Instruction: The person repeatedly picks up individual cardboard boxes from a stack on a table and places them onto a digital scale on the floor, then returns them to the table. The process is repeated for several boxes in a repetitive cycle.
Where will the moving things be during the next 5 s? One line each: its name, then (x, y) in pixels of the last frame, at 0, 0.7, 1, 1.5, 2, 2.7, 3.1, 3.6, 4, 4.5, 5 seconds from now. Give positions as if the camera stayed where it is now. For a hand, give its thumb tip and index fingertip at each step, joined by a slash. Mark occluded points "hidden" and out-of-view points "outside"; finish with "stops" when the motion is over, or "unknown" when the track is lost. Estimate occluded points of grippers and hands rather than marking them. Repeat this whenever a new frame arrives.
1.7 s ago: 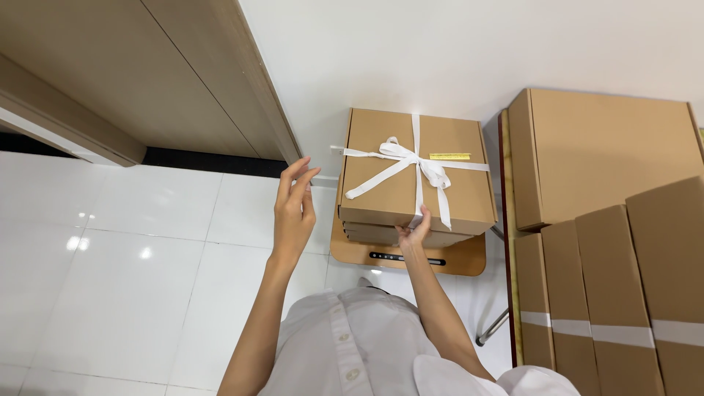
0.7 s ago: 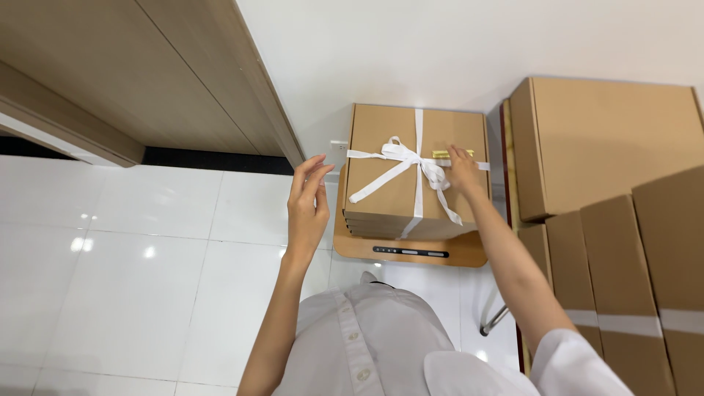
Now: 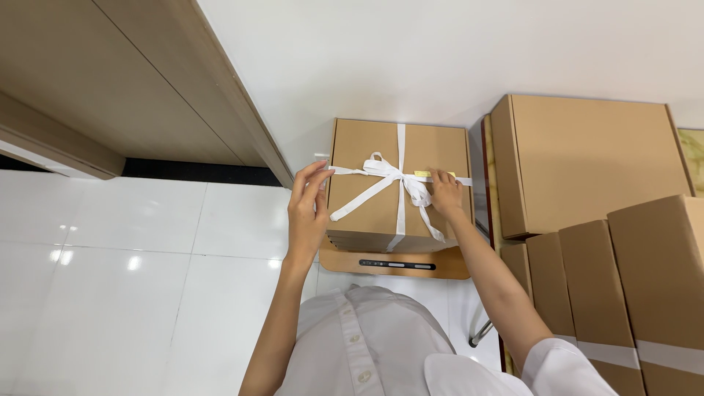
ribbon-tied cardboard box with wide yellow note: (662, 303) (662, 303) (662, 303) (662, 303) (662, 303) (662, 303) outside outside outside (681, 291) (441, 231)
left hand: (319, 188)/(335, 172) (322, 192)/(340, 177) (319, 202)/(337, 189) (323, 231)/(337, 220) (448, 292)/(465, 282) outside/(607, 332) outside/(607, 347) outside/(649, 357) outside/(648, 333) (474, 318)/(472, 288) (302, 279)/(327, 265)
right hand: (436, 194)/(431, 170) (437, 207)/(428, 181) (431, 203)/(430, 175) (488, 294)/(509, 266) outside outside outside outside outside outside (499, 349)/(484, 338)

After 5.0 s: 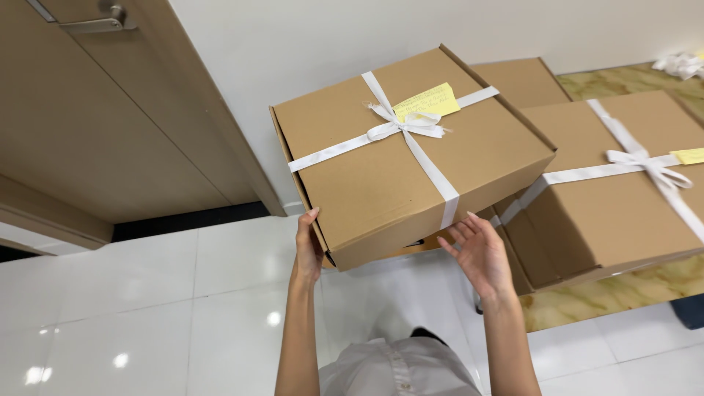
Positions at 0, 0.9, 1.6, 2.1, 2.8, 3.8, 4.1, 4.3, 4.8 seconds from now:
ribbon-tied cardboard box with wide yellow note: (407, 143) (378, 129) (372, 140) stops
ribbon-tied cardboard box with narrow yellow note: (627, 176) (627, 176) (627, 176) (627, 176) (627, 176) (627, 176) (623, 172) (635, 171) (627, 155)
left hand: (316, 199)/(332, 204) (319, 149)/(323, 163) (316, 145)/(314, 158) (317, 184)/(311, 186) (356, 223)/(366, 221) (585, 231)/(531, 216) (596, 232)/(531, 220) (639, 227)/(548, 221) (581, 225)/(551, 223)
right hand: (473, 216)/(463, 221) (399, 165)/(398, 179) (392, 188)/(391, 189) (396, 199)/(395, 199) (507, 261)/(499, 245) (669, 268)/(651, 257) (655, 266)/(637, 257) (659, 262)/(639, 252) (653, 248)/(638, 239)

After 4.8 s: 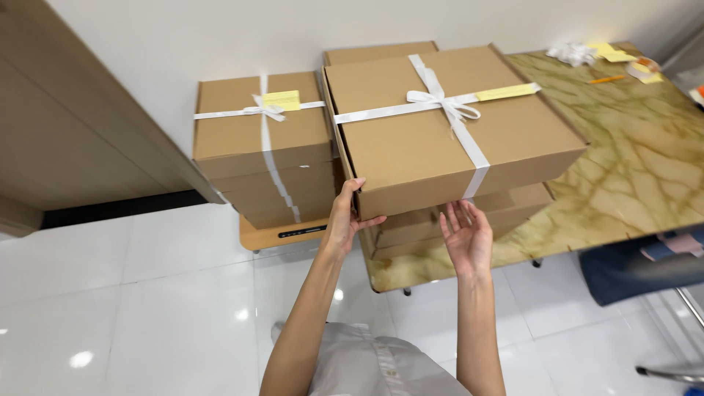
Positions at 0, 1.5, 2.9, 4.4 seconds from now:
ribbon-tied cardboard box with narrow yellow note: (449, 121) (264, 101) (270, 105) (252, 101)
left hand: (366, 176)/(371, 183) (174, 126)/(195, 139) (198, 132)/(193, 140) (266, 127)/(274, 126)
right hand: (469, 206)/(463, 200) (312, 148)/(316, 143) (303, 157)/(305, 154) (408, 182)/(427, 169)

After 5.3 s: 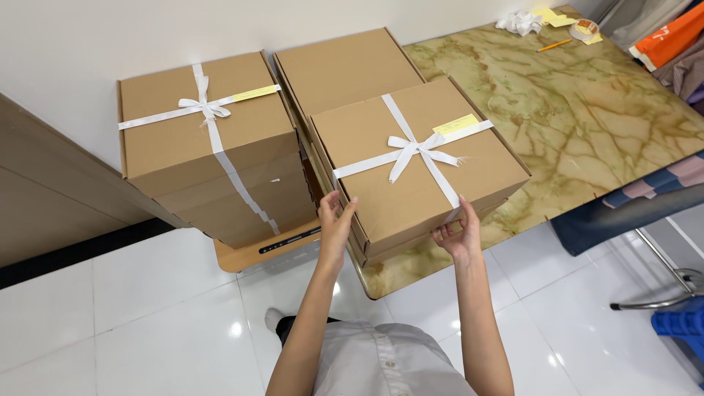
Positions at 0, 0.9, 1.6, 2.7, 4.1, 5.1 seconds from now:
cardboard box with short frayed ribbon bow: (418, 162) (366, 106) (199, 82) (177, 82) (201, 132) (201, 132)
cardboard box with long-tailed ribbon bow: (401, 249) (401, 249) (401, 249) (401, 249) (405, 177) (424, 178)
left hand: (356, 198)/(339, 192) (286, 187)/(279, 180) (129, 145)/(141, 148) (110, 138)/(121, 149) (321, 191)/(326, 189) (343, 197)/(319, 201)
right hand: (460, 193)/(462, 216) (403, 166)/(403, 177) (225, 116)/(261, 142) (191, 123)/(235, 148) (453, 211)/(454, 236) (464, 212)/(462, 223)

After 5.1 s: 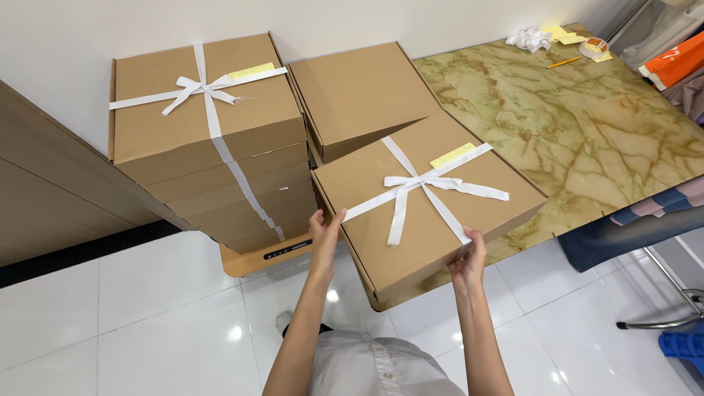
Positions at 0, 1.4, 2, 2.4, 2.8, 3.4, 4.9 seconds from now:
cardboard box with long-tailed ribbon bow: (425, 196) (209, 61) (186, 53) (159, 44) (189, 59) (190, 61) hidden
left hand: (345, 209)/(322, 211) (103, 94)/(132, 103) (90, 73)/(124, 84) (61, 54)/(89, 76) (94, 87)/(106, 103) (324, 158)/(300, 143) (476, 173)/(474, 178)
right hand: (466, 227)/(463, 237) (256, 96)/(272, 119) (223, 87)/(246, 109) (204, 81)/(245, 124) (248, 124)/(265, 154) (422, 181)/(419, 195) (593, 144)/(591, 157)

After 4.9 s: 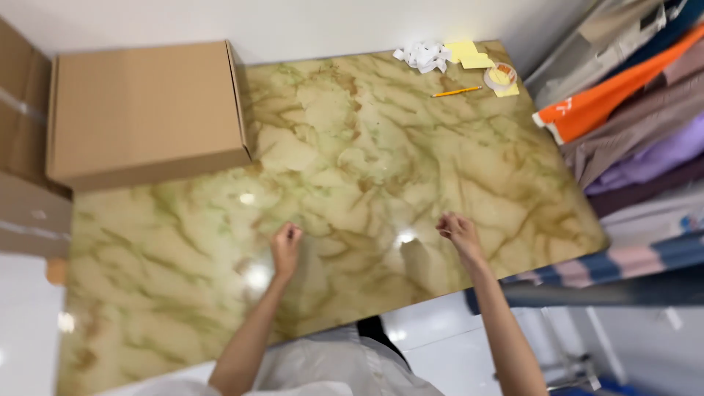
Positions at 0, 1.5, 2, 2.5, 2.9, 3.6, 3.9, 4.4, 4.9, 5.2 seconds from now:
left hand: (301, 227)/(299, 232) (310, 244)/(311, 225) (316, 238)/(307, 221) stops
right hand: (445, 210)/(441, 224) (445, 200)/(441, 183) (441, 203)/(442, 184) (441, 203)/(443, 184) (440, 204)/(443, 184) (441, 206)/(444, 186) stops

